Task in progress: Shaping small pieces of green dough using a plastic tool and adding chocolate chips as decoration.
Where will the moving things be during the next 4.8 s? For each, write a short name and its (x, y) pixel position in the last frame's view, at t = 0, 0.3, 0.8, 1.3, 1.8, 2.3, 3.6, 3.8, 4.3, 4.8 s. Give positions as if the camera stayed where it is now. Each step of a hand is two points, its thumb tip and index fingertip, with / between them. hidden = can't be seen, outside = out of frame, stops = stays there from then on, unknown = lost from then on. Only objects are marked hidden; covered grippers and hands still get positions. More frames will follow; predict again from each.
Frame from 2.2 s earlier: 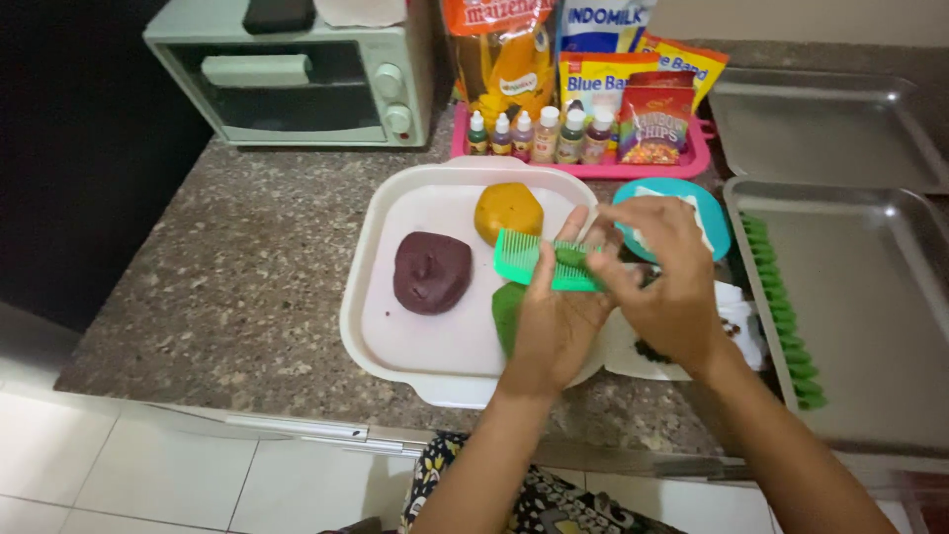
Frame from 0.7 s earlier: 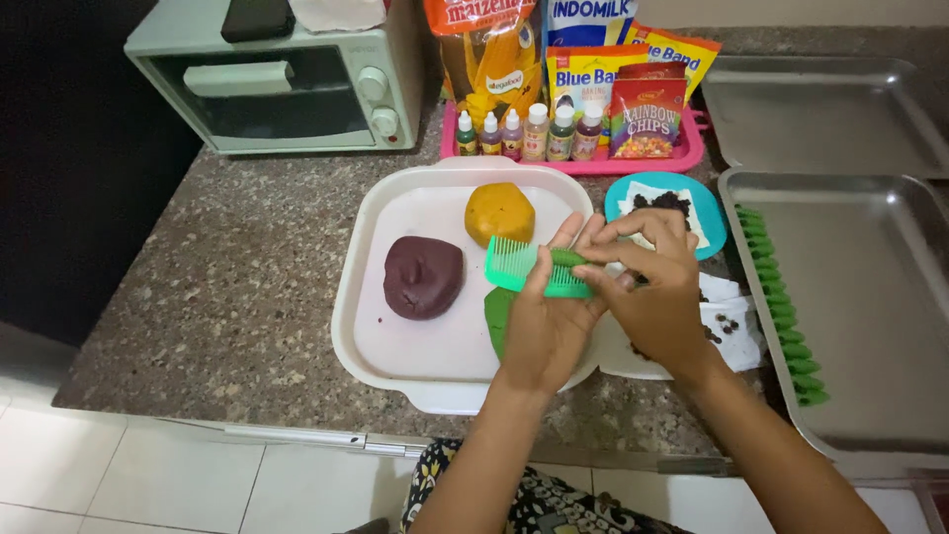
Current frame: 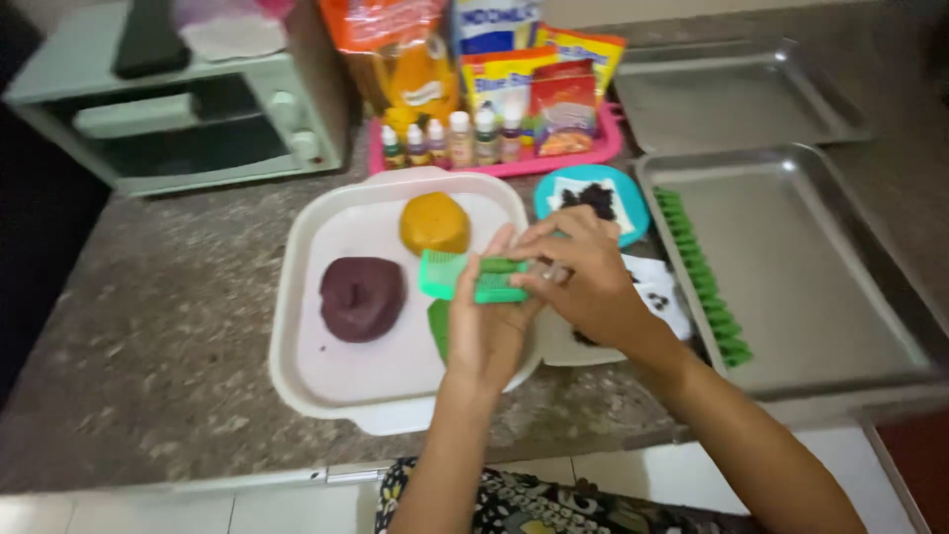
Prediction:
green plastic comb: (504, 285) (516, 284) (501, 277) (483, 274) (502, 275) (523, 285) (493, 276) (493, 277) (509, 281) (514, 288)
small green dough piece: (500, 266) (499, 262) (485, 257) (465, 256) (487, 256) (521, 266) (479, 257) (479, 259) (504, 264) (516, 266)
left hand: (475, 253)/(506, 229) (474, 249)/(510, 227) (462, 247)/(494, 222) (441, 248)/(470, 219) (462, 249)/(493, 221) (496, 251)/(526, 233) (453, 249)/(484, 221) (454, 251)/(483, 223) (475, 254)/(509, 229) (490, 250)/(529, 234)
right hand: (512, 275)/(511, 253) (617, 246)/(611, 270) (636, 300)/(631, 303) (573, 332)/(577, 328) (589, 289)/(594, 291) (514, 256)/(515, 255) (576, 329)/(580, 332) (585, 335)/(586, 333) (523, 294)/(535, 291) (506, 274)/(508, 276)

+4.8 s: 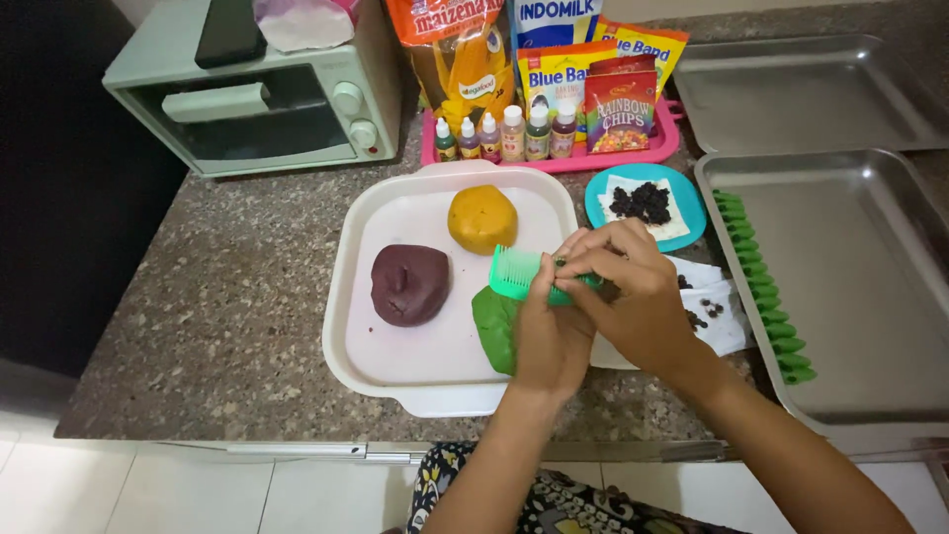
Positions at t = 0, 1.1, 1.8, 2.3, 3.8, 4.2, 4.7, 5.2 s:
green plastic comb: (560, 288) (591, 294) (644, 301) (646, 292) (513, 257) (474, 273) (478, 268) (464, 266)
small green dough piece: (565, 266) (603, 273) (826, 381) (816, 390) hidden hidden hidden hidden
left hand: (540, 248)/(579, 234) (561, 257)/(603, 233) (612, 263)/(650, 240) (615, 255)/(651, 233) (466, 234)/(499, 202) (428, 252)/(455, 222) (427, 252)/(453, 221) (409, 257)/(433, 222)
right hand: (555, 273)/(558, 275) (611, 278)/(611, 261) (846, 395)/(832, 385) (835, 400)/(829, 391) (630, 328)/(620, 335) (552, 308)/(544, 290) (541, 316)/(550, 292) (532, 292)/(533, 284)

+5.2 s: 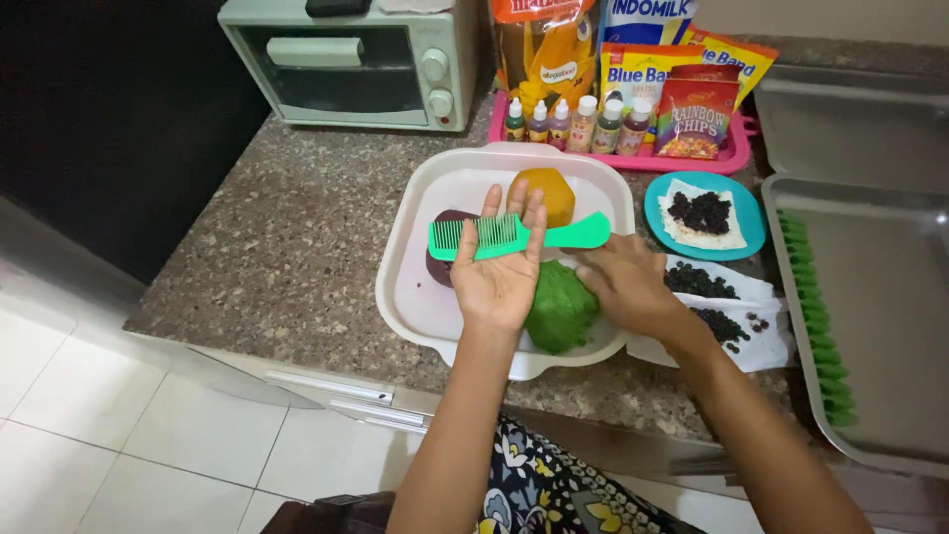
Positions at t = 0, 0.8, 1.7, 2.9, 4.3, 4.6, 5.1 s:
left hand: (468, 219)/(496, 190) (474, 217)/(501, 184) (476, 220)/(501, 189) (471, 224)/(491, 194) (480, 223)/(505, 196) (503, 225)/(532, 199) (493, 223)/(518, 200)
right hand: (575, 276)/(577, 269) (581, 278)/(556, 265) (588, 278)/(563, 275) (582, 279)/(567, 280) (551, 321)/(551, 316) (504, 288)/(492, 280) (593, 304)/(578, 293)

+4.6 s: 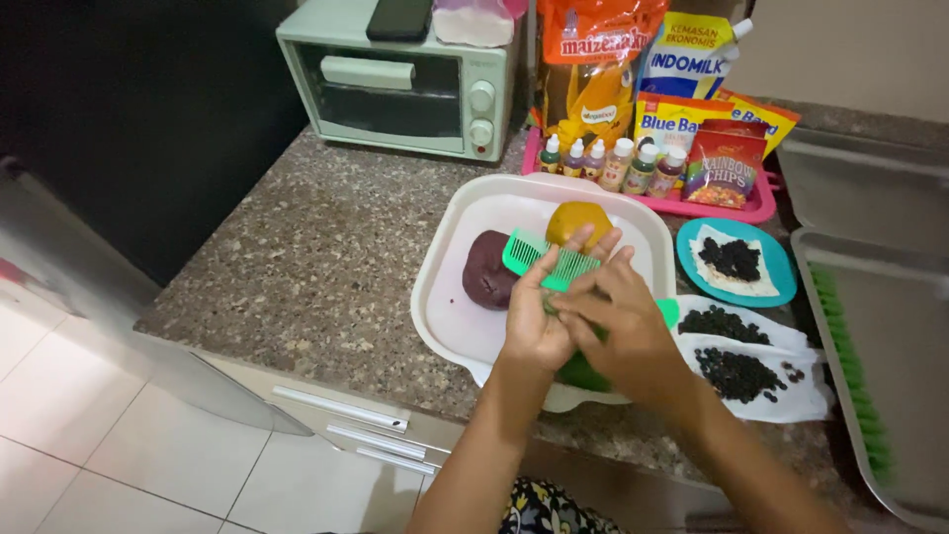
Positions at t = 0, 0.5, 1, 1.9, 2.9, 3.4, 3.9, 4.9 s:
left hand: (557, 250)/(587, 227) (546, 247)/(573, 227) (532, 247)/(552, 226) (533, 253)/(554, 231) (545, 254)/(572, 229) (554, 255)/(582, 235) (545, 252)/(570, 230) (537, 255)/(559, 233)
right hand: (563, 311)/(553, 302) (645, 336)/(629, 324) (625, 329)/(608, 300) (608, 356)/(611, 319) (593, 311)/(592, 306) (560, 322)/(555, 321) (640, 329)/(628, 325) (643, 346)/(624, 350)

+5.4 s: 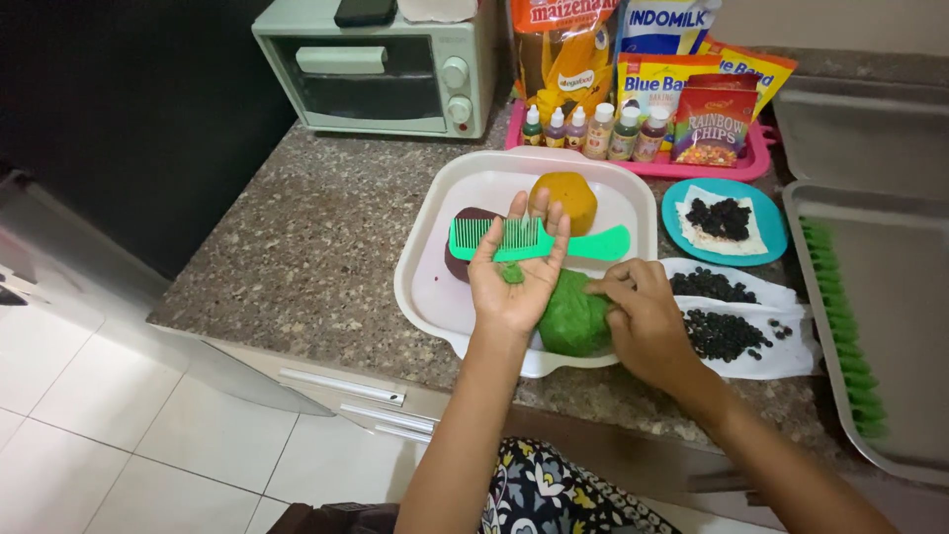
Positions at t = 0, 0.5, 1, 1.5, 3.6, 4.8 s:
green plastic comb: (538, 242) (536, 240) (538, 239) (552, 240) (575, 263) (559, 260)
small green dough piece: (512, 274) (510, 271) (511, 270) (522, 273) hidden (535, 302)
left hand: (499, 218)/(521, 194) (499, 217)/(520, 194) (500, 216)/(522, 193) (514, 213)/(542, 189) (493, 192)/(568, 180) (507, 225)/(573, 213)
right hand: (618, 304)/(588, 292) (624, 302)/(602, 285) (623, 300)/(597, 299) (570, 279)/(550, 260) (621, 270)/(573, 169) (535, 308)/(525, 298)

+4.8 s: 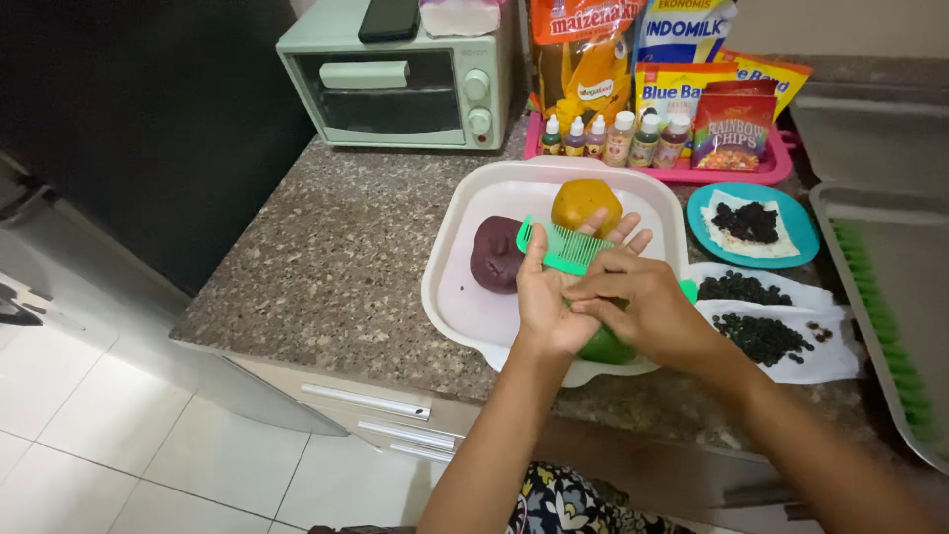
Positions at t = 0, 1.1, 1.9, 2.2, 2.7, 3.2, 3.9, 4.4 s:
green plastic comb: (592, 260) (550, 242) (580, 244) (579, 242) (617, 261) (620, 273) (607, 261) (563, 258)
small green dough piece: (569, 301) hidden (564, 284) (567, 282) hidden hidden hidden (550, 288)
left hand: (538, 226)/(604, 212) (541, 209)/(608, 195) (510, 220)/(564, 189) (516, 214)/(570, 185) (546, 216)/(597, 195) (526, 224)/(572, 192) (518, 206)/(541, 167) (512, 231)/(551, 228)
right hand: (572, 306)/(562, 296) (555, 216)/(545, 149) (640, 215)/(648, 239) (606, 212)/(596, 208) (482, 235)/(472, 167) (518, 219)/(517, 167) (508, 251)/(522, 191) (549, 221)/(542, 230)

